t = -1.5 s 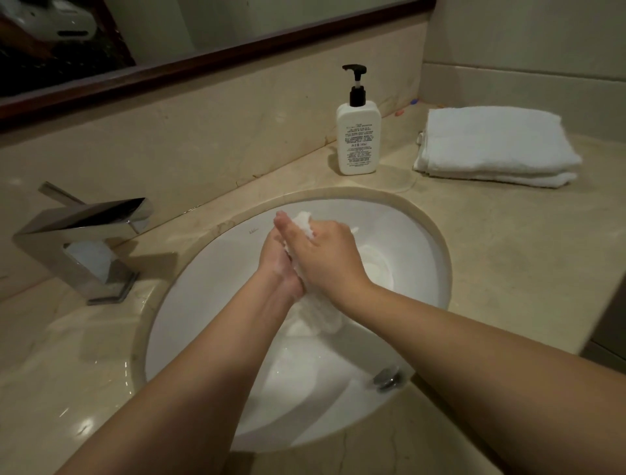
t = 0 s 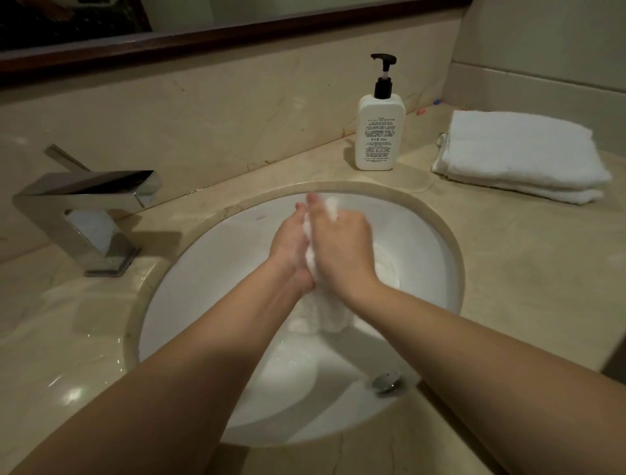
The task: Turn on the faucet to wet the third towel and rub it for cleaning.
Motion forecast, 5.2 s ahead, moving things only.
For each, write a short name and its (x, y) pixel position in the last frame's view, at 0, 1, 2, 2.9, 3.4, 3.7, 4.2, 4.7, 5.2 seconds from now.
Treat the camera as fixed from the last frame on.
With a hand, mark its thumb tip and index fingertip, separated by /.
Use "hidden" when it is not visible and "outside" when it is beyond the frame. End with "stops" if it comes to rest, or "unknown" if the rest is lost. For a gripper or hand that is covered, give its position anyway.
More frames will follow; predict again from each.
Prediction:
wet white towel: (319, 289) (327, 278) (324, 289) (342, 221) (329, 255) (334, 250) (331, 275) (315, 291) (339, 272)
left hand: (306, 204)/(339, 220) (302, 193)/(319, 221) (319, 263)/(308, 269) (311, 147)/(312, 157) (272, 185)/(268, 202) (298, 186)/(292, 196) (306, 178)/(331, 201) (302, 196)/(328, 216) (311, 195)/(329, 215)
right hand: (311, 190)/(313, 235) (338, 191)/(347, 224) (342, 241)/(351, 250) (390, 87)/(386, 147) (362, 175)/(362, 192) (380, 155)/(370, 163) (336, 159)/(323, 211) (311, 197)/(307, 235) (349, 175)/(342, 209)

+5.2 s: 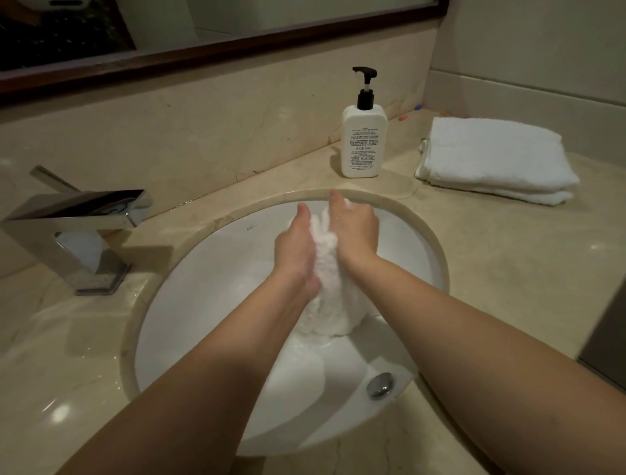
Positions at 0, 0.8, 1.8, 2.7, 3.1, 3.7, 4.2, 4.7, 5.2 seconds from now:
wet white towel: (330, 279) (320, 289) (324, 280) (320, 288) (328, 281) (329, 284) (315, 308) (323, 286) (325, 284)
left hand: (299, 205)/(318, 224) (290, 208)/(320, 225) (298, 203)/(331, 217) (289, 212)/(321, 226) (302, 209)/(334, 225) (302, 211)/(321, 226) (299, 213)/(322, 230) (296, 208)/(327, 221) (296, 209)/(332, 222)
right hand: (336, 185)/(330, 218) (310, 195)/(318, 235) (316, 189)/(325, 230) (306, 200)/(314, 241) (325, 187)/(325, 232) (328, 189)/(325, 231) (299, 203)/(302, 245) (317, 188)/(315, 230) (326, 182)/(326, 229)

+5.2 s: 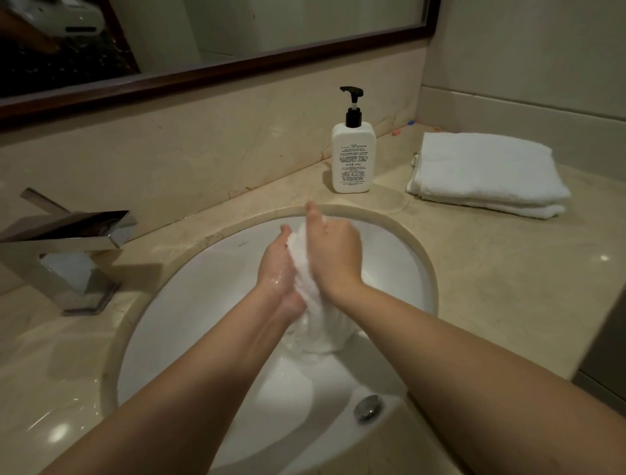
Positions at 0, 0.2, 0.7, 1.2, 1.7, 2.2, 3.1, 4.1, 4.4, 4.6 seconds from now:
wet white towel: (313, 302) (298, 328) (312, 295) (316, 311) (322, 315) (310, 304) (314, 267) (301, 324) (304, 324) (308, 321)
left hand: (285, 226)/(321, 239) (282, 234)/(310, 252) (276, 225)/(301, 245) (296, 280)/(281, 277) (310, 338)/(292, 314) (303, 294)/(293, 296) (274, 184)/(261, 199) (268, 219)/(292, 241) (289, 220)/(311, 243) (285, 219)/(309, 243)
right hand: (313, 200)/(313, 246) (286, 222)/(290, 270) (322, 212)/(327, 243) (315, 276)/(336, 270) (335, 314)/(355, 301) (309, 258)/(323, 262) (332, 172)/(341, 198) (282, 213)/(284, 257) (294, 215)/(293, 253) (288, 218)/(288, 257)

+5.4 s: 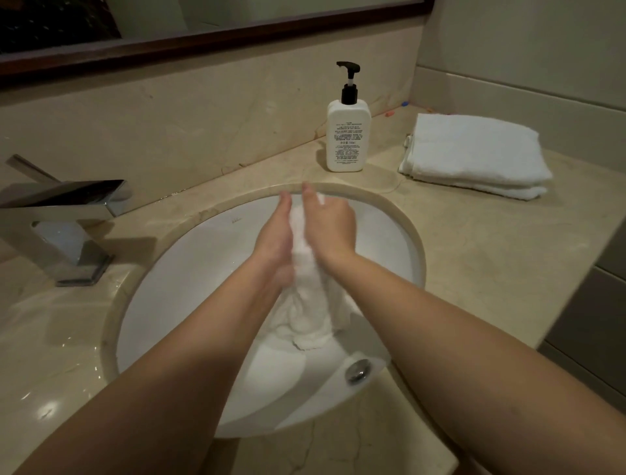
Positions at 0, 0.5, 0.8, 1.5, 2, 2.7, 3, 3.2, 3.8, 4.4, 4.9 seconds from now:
wet white towel: (311, 284) (306, 298) (305, 301) (318, 292) (299, 300) (307, 289) (309, 292) (302, 305) (312, 282) (305, 293) (309, 298)
left hand: (288, 191)/(320, 214) (295, 197)/(314, 219) (292, 201)/(314, 219) (300, 197)/(327, 220) (280, 199)/(308, 219) (285, 194)/(317, 214) (282, 200)/(320, 214) (277, 199)/(310, 214) (291, 192)/(315, 215) (288, 264)/(278, 279) (301, 268)/(295, 274)
right hand: (304, 182)/(306, 222) (295, 189)/(298, 231) (289, 191)/(296, 232) (314, 187)/(315, 228) (286, 192)/(293, 233) (296, 182)/(298, 223) (296, 181)/(296, 220) (281, 193)/(287, 236) (312, 185)/(323, 222) (312, 255)/(336, 249) (323, 271)/(346, 270)

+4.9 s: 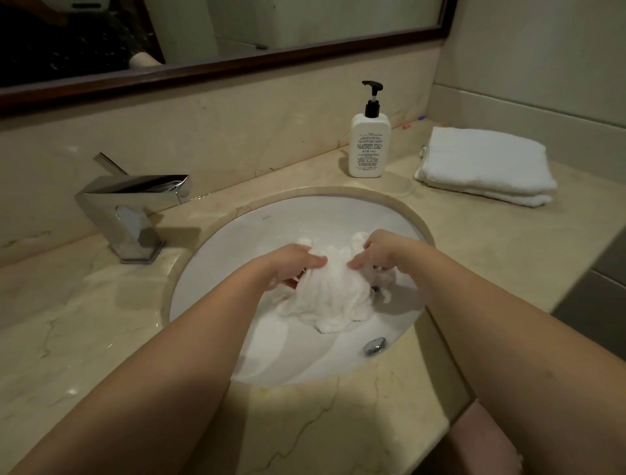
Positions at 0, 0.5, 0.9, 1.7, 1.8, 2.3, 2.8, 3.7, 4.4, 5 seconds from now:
wet white towel: (331, 286) (327, 280) (332, 274) (324, 267) (326, 280) (329, 291) (326, 260) (326, 246) (313, 279) (324, 275)
left hand: (325, 259)/(319, 265) (307, 273)/(297, 275) (316, 262)/(307, 274) (306, 205)/(298, 215) (309, 227)/(301, 235) (321, 274)/(298, 275) (300, 224)/(284, 234) (286, 193)/(268, 211) (297, 205)/(312, 223) (306, 195)/(331, 218)
right hand: (344, 262)/(365, 263) (327, 259)/(352, 264) (346, 225)/(351, 232) (341, 217)/(348, 215) (338, 243)/(350, 239) (341, 262)/(351, 258) (363, 215)/(355, 207) (377, 173)/(372, 178) (303, 194)/(300, 226) (325, 189)/(324, 222)

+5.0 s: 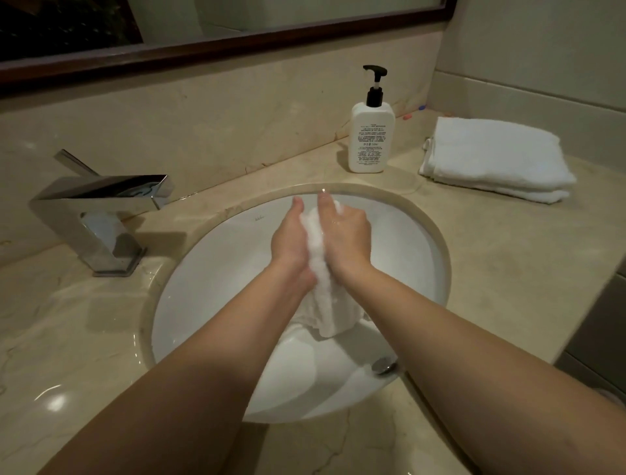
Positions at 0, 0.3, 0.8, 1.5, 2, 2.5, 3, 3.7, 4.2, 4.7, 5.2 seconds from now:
wet white towel: (326, 284) (329, 279) (315, 295) (308, 302) (319, 283) (306, 305) (318, 290) (312, 297) (317, 291) (321, 273) (326, 286)
left hand: (303, 195)/(332, 220) (301, 194)/(332, 219) (294, 203)/(324, 222) (283, 203)/(324, 225) (295, 197)/(341, 218) (282, 204)/(318, 225) (287, 196)/(333, 218) (285, 198)/(332, 222) (290, 195)/(333, 220) (294, 212)/(312, 226) (305, 263)/(292, 286)
right hand: (325, 188)/(324, 226) (329, 185)/(326, 225) (303, 198)/(308, 242) (296, 201)/(304, 248) (327, 180)/(326, 225) (299, 198)/(307, 242) (317, 184)/(320, 230) (317, 192)/(319, 237) (318, 184)/(322, 231) (342, 192)/(341, 222) (332, 256)/(347, 250)

